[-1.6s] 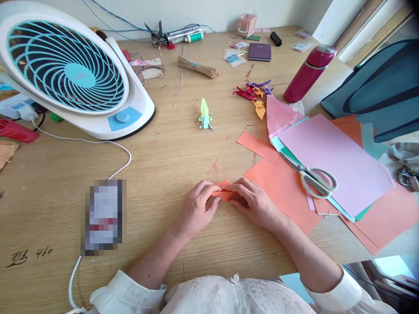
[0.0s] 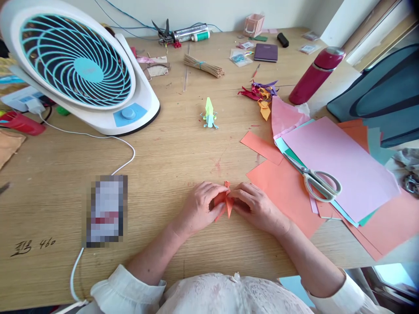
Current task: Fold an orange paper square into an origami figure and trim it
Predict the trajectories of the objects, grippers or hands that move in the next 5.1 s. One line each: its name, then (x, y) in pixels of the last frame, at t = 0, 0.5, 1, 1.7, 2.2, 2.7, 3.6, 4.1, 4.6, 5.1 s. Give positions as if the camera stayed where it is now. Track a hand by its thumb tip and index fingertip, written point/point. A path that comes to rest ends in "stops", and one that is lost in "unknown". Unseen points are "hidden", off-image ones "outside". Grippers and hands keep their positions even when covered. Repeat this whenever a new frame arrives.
folded orange origami paper: (226, 200) (225, 198) (225, 200) (227, 198) (228, 198) (230, 193) (230, 192) (229, 191) (230, 191) (230, 206)
left hand: (224, 201)/(230, 193) (224, 205)/(231, 195) (222, 200)/(228, 197) (222, 202)/(228, 198) (225, 205)/(230, 202) (228, 210)/(232, 206) (226, 210)/(237, 196) (226, 210)/(236, 196) (225, 211)/(236, 198) (223, 208)/(235, 202)
right hand: (233, 202)/(228, 199) (234, 202)/(227, 199) (236, 196)/(234, 201) (235, 194)/(239, 200) (237, 194)/(241, 202) (239, 192)/(236, 187) (238, 191)/(235, 182) (241, 189)/(234, 190) (241, 189)/(233, 189) (238, 202)/(229, 197)

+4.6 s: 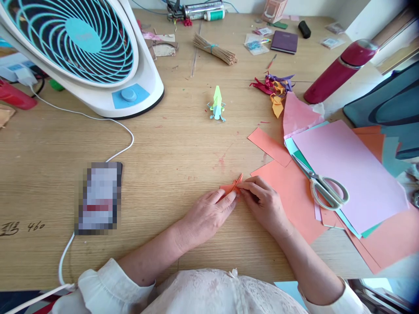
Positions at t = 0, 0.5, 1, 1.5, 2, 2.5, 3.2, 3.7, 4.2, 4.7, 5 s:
folded orange origami paper: (232, 189) (231, 206) stops
left hand: (225, 209)/(238, 197) (224, 207)/(238, 202) (222, 205)/(230, 201) (224, 202)/(229, 204) (222, 198)/(228, 196) (223, 196)/(226, 197) (217, 212)/(229, 201) (216, 216)/(229, 201) stops
right hand: (245, 189)/(236, 188) (240, 202)/(231, 196) (240, 202)/(231, 196) (239, 203)/(232, 197) (239, 203)/(232, 197) (239, 203)/(232, 197) (244, 208)/(231, 199) stops

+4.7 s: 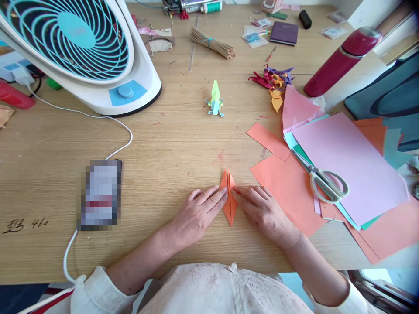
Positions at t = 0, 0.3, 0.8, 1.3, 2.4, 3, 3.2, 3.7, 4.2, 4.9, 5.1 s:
left hand: (213, 210)/(228, 197) (214, 209)/(230, 196) (222, 214)/(230, 197) (228, 221)/(231, 196) (228, 223)/(231, 197) (231, 227)/(230, 196) (232, 228)/(230, 197) (230, 227)/(230, 197) (227, 223)/(230, 196) stops
right hand: (245, 204)/(228, 194) (245, 205)/(229, 194) (245, 204)/(231, 195) (245, 204)/(231, 195) (245, 203)/(230, 193) (241, 203)/(228, 188) (240, 203)/(227, 186) (235, 196)/(225, 180) (236, 194)/(228, 176) (243, 202)/(234, 181) (247, 209)/(236, 191)

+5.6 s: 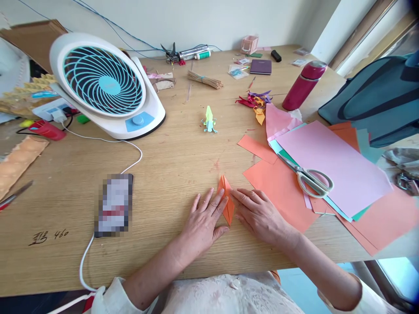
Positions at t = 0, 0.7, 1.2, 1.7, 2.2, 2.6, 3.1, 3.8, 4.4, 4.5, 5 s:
folded orange origami paper: (227, 199) (226, 199) (225, 199) (224, 198) (225, 200) (225, 200) (225, 199) (223, 201) (229, 192) (229, 192) (220, 188)
left hand: (228, 225)/(228, 199) (228, 227)/(226, 199) (226, 224)/(222, 201) (220, 219)/(221, 200) (214, 217)/(218, 198) (216, 219)/(218, 199) (220, 208)/(223, 193) (228, 185)/(222, 188) (231, 176)/(228, 179) (231, 176)/(228, 179) (222, 171)/(217, 173)
right hand: (238, 212)/(228, 197) (234, 210)/(225, 201) (232, 210)/(223, 200) (232, 209)/(224, 201) (231, 211)/(224, 202) (231, 211)/(223, 203) (230, 211)/(223, 201) (233, 212)/(223, 199) (251, 194)/(249, 185) (249, 190)/(247, 181) (220, 178)/(222, 190)

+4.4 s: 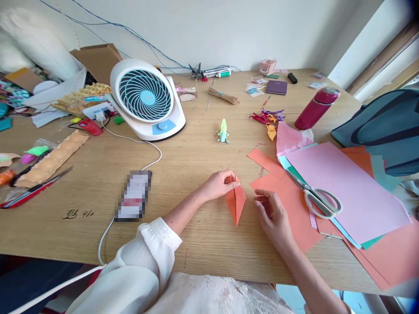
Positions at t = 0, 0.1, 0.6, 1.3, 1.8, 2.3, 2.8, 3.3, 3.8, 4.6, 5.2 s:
folded orange origami paper: (235, 199) (235, 199) (227, 193) (228, 193) (229, 196) (230, 197) (230, 200) (229, 203) (229, 204) (232, 197) (231, 196)
left hand: (239, 184)/(235, 187) (239, 183)/(235, 186) (231, 178)/(225, 179) (235, 182)/(226, 185) (236, 183)/(226, 188) (238, 187)/(228, 190) (240, 191)/(225, 195) (242, 194)/(224, 195) (237, 183)/(221, 189) (239, 191)/(229, 193) (238, 190)/(232, 191)
right hand: (256, 203)/(255, 194) (255, 199)/(253, 191) (229, 184)/(229, 195) (230, 185)/(232, 198) (229, 191)/(233, 202) (227, 195)/(236, 203) (226, 199)/(243, 206) (226, 201)/(244, 206) (226, 205)/(243, 209) (228, 193)/(242, 203) (228, 196)/(237, 204)

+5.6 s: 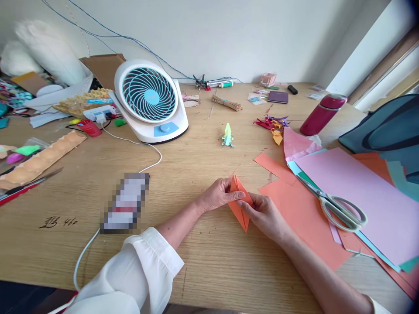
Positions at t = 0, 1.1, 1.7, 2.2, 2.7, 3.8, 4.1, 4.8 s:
folded orange origami paper: (240, 202) (234, 187) (237, 196) (242, 216) (244, 212) (241, 220) (241, 229) (237, 221)
left hand: (248, 196)/(241, 198) (237, 177)/(232, 182) (244, 189)/(239, 189) (254, 213)/(249, 190) (257, 208)/(251, 177) (251, 222)/(237, 209) (242, 221)/(244, 224) (226, 235)/(237, 226)
right hand: (238, 202)/(248, 212) (237, 202)/(238, 215) (258, 185)/(261, 201) (247, 192)/(246, 190) (248, 191)/(250, 198) (250, 231)/(246, 228) (247, 234)/(244, 232) (250, 235)/(246, 238)

